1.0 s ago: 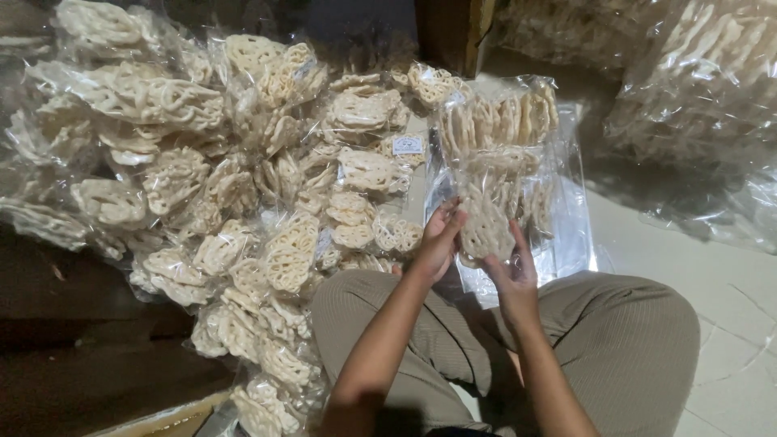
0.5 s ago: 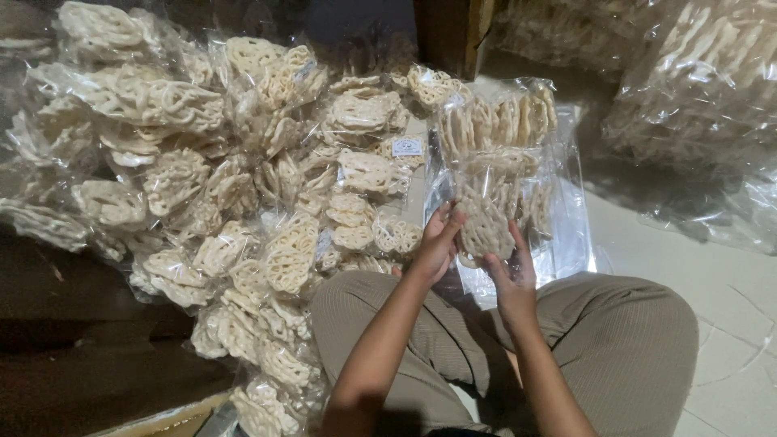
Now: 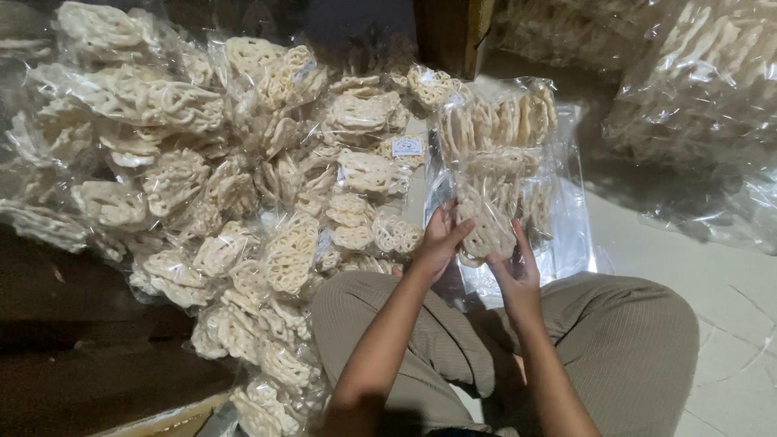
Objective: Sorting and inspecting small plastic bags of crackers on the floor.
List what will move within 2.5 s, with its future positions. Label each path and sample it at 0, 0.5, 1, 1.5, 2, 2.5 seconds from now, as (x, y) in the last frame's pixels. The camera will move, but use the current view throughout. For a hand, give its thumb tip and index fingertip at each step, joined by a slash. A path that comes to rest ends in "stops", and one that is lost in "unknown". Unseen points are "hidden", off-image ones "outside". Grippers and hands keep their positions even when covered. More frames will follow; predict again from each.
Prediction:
small clear bag of crackers: (484, 227) (487, 229) (538, 243) (651, 241) (591, 307) (580, 256)
left hand: (473, 222)/(462, 199) (468, 221)/(460, 205) (511, 229)/(494, 198) (556, 249)/(564, 209) (591, 225)/(592, 221) (606, 219)/(614, 213)
right hand: (492, 254)/(522, 220) (492, 262)/(515, 223) (539, 278)/(561, 229) (655, 279)/(684, 239) (619, 311)/(611, 286) (578, 265)/(593, 230)

